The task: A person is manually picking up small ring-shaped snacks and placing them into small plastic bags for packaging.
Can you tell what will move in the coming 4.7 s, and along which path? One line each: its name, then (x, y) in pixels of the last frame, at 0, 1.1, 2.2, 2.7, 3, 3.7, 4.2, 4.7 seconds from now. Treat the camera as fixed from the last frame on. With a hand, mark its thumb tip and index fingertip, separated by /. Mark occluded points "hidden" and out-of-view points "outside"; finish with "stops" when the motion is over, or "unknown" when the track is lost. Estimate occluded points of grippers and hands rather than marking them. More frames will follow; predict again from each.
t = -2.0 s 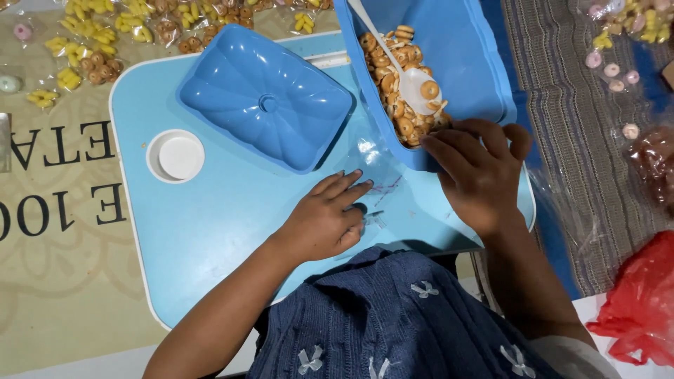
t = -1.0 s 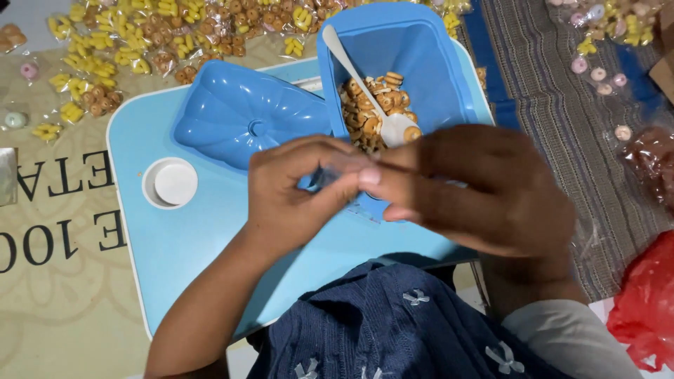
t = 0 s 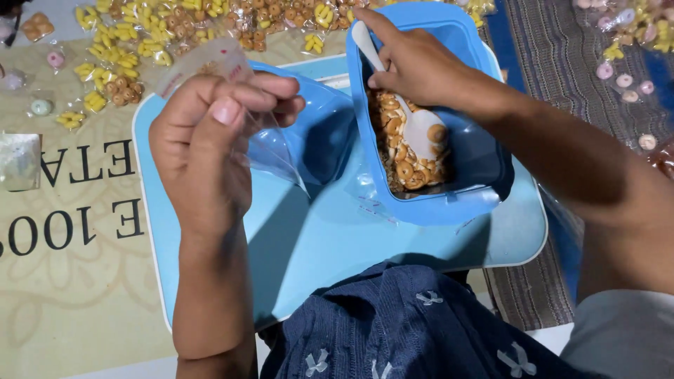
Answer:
white plastic spoon: (400, 100) (429, 137) (445, 83) (438, 109) (427, 120) (426, 122) (421, 125) (432, 117)
small clear plastic bag: (237, 111) (319, 112) (320, 112) (313, 108) stops
left hand: (237, 103)/(268, 106) (318, 110)/(320, 126) (326, 108)/(325, 118) (320, 106)/(320, 113) (323, 107)/(322, 113) (323, 109)/(321, 113) stops
right hand: (372, 85)/(355, 6) (445, 121)/(443, 116) (470, 49)/(476, 42) (473, 66)/(482, 52) (454, 88)/(453, 73) (445, 93)/(449, 78) (442, 97)/(443, 82) (469, 67)/(478, 45)

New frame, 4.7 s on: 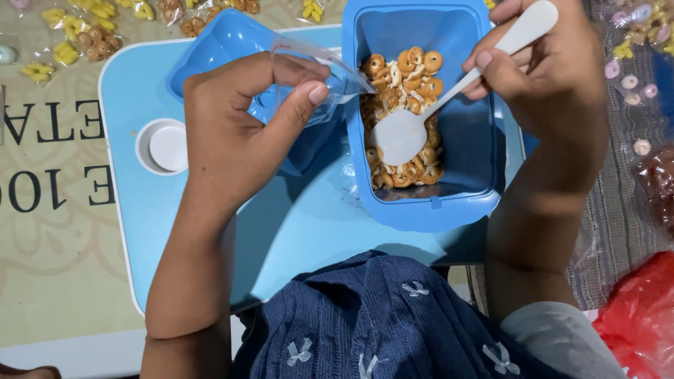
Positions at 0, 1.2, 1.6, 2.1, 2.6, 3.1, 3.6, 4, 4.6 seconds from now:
white plastic spoon: (442, 100) (429, 103) (454, 104) (545, 78) (524, 97) (503, 139) (498, 144) (498, 130) (492, 91)
small clear plastic bag: (316, 76) (364, 88) (349, 87) (387, 154) (373, 158) (380, 142) (374, 138) (377, 136) (332, 77)
brown ring-shaped snack: hidden hidden (392, 179) (428, 107) (404, 127) (376, 157) (366, 154) (372, 157) (330, 119)
left hand: (321, 81)/(317, 89) (352, 92)/(352, 102) (332, 82)/(339, 90) (388, 149)/(382, 80) (391, 150)/(387, 76) (385, 146)/(379, 75) (378, 136)/(376, 83) (371, 143)/(380, 87) (311, 97)/(302, 38)
right hand: (488, 48)/(501, 23) (464, 48)/(466, 19) (498, 31)/(490, 35) outside/(645, 34) outside/(644, 62) (631, 184)/(587, 156) (619, 205)/(581, 167) (649, 224)/(588, 150) (544, 65)/(566, 20)

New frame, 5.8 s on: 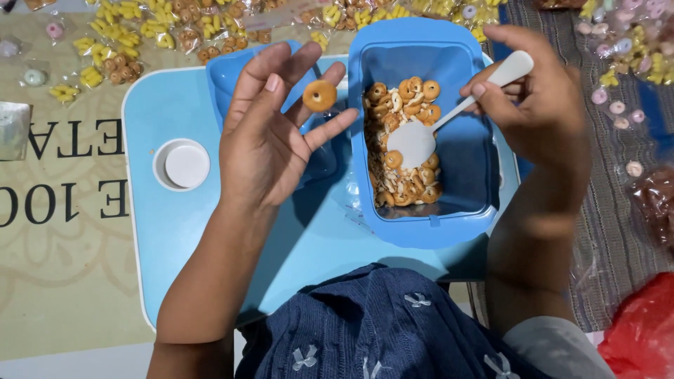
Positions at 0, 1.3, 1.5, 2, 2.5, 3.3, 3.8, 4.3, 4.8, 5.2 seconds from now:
white plastic spoon: (449, 117) (550, 86) (541, 86) (539, 91) (526, 79) (515, 109) (494, 97) (455, 120) (472, 98) (458, 99)
small clear plastic bag: (307, 68) (392, 117) (391, 120) (384, 120) (380, 113) (385, 127) (353, 98) (325, 94) (327, 86) (316, 84)
brown ring-shaped snack: (319, 96) (369, 143) (370, 144) (370, 142) (366, 134) (388, 149) (349, 127) (326, 113) (342, 109) (342, 105)
brown ring-shaped snack: (393, 160) (416, 94) (411, 96) (415, 92) (407, 91) (387, 111) (329, 99) (311, 110) (317, 103) (311, 98)
left hand: (280, 85)/(287, 54) (368, 133)/(347, 66) (369, 134)/(347, 68) (366, 129)/(349, 69) (362, 125)/(343, 66) (383, 147)/(378, 87) (333, 108)/(332, 70) (307, 96)/(303, 90) (302, 90)/(303, 91) (313, 95)/(307, 76)
right hand: (483, 82)/(490, 33) outside/(647, 75) outside/(635, 89) outside/(635, 79) (653, 52)/(621, 60) (645, 161)/(634, 128) (548, 105)/(557, 66) (467, 105)/(471, 69) (518, 54)/(526, 21) (499, 51)/(510, 20)

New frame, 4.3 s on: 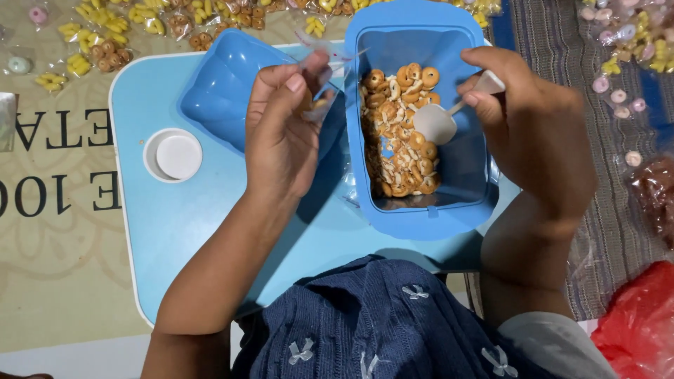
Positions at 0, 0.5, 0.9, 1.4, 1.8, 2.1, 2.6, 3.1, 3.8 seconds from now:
white plastic spoon: (455, 109) (473, 86) (458, 88) (440, 104) (447, 106) (436, 111) (438, 118) (431, 128) (445, 136)
small clear plastic bag: (319, 82) (321, 74) (310, 72) (313, 69) (306, 69) (307, 71) (307, 71) (310, 71) (315, 73)
brown ring-shaped snack: (320, 102) (337, 98) (337, 93) (334, 84) (329, 80) (332, 80) stops
left hand: (300, 85)/(296, 78) (294, 78)/(296, 79) (307, 84)/(300, 63) (304, 86)/(298, 81) (293, 82)/(292, 75) (301, 86)/(295, 67) (306, 86)/(301, 68) (308, 85)/(302, 67) (311, 87)/(305, 54)
right hand: (468, 93)/(472, 56) (521, 40)/(531, 4) (501, 36)/(513, 3) (476, 60)/(486, 10) (495, 63)/(509, 16) (471, 71)/(478, 23) (476, 73)/(485, 22) (465, 99)/(468, 54) (487, 96)/(490, 57)

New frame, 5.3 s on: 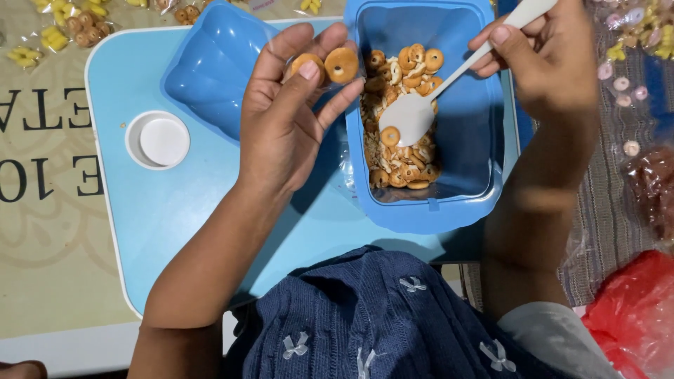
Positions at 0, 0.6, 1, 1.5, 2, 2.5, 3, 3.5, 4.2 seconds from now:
white plastic spoon: (451, 80) (532, 95) (560, 66) (601, 28) (462, 53) (495, 55) (454, 36) (445, 48) (558, 48)
small clear plastic bag: (320, 53) (373, 79) (393, 126) (384, 84) (334, 56) (323, 50) (301, 35) (299, 12) (362, 63)
brown ring-shaped snack: (341, 65) (376, 118) (388, 159) hidden hidden hidden hidden hidden (358, 102)
brown ring-shaped snack: (306, 71) (349, 102) (372, 139) (350, 109) (305, 78) (297, 70) (277, 57) (275, 61) (330, 86)
brown ring-shaped snack: (390, 136) (429, 164) (433, 88) (387, 91) (349, 46) (342, 39) (324, 19) (322, 24) (367, 65)
left hand: (314, 70)/(312, 35) (363, 104)/(359, 53) (386, 148)/(388, 70) (366, 115)/(362, 39) (322, 83)/(299, 2) (313, 75)/outside (294, 66)/outside (289, 65)/outside (344, 90)/(343, 27)
right hand: (496, 27)/(503, 10) (649, 10)/(611, 32) (633, 72)/(617, 79) outside/(659, 37) (499, 39)/(492, 42) (561, 9)/(571, 9) outside (505, 4)/outside outside/(673, 33)

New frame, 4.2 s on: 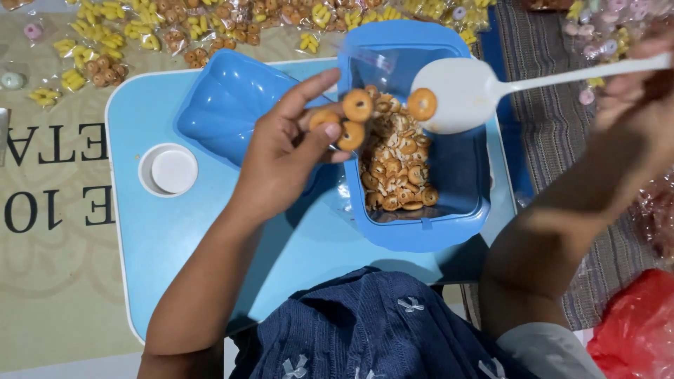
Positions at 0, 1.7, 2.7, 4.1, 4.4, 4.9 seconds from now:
white plastic spoon: (532, 82) (504, 120) (405, 159) stops
small clear plastic bag: (353, 103) (354, 110) (389, 148) (401, 185) (402, 183) (408, 192)
brown ring-shaped snack: (357, 104) (362, 122) hidden hidden hidden hidden
brown ring-shaped snack: (422, 104) (329, 113) (369, 159) hidden hidden hidden
left hand: (337, 127)/(335, 73) (352, 143)/(353, 104) (387, 172)/(396, 151) (395, 184)/(412, 172) (401, 201)/(406, 193) (395, 205)/(409, 189)
right hand: (670, 57)/(631, 69) (519, 225)/(529, 229) (401, 177)/(430, 107) (413, 171)/(408, 166) (416, 187)/(415, 190) (515, 117)/(516, 125)

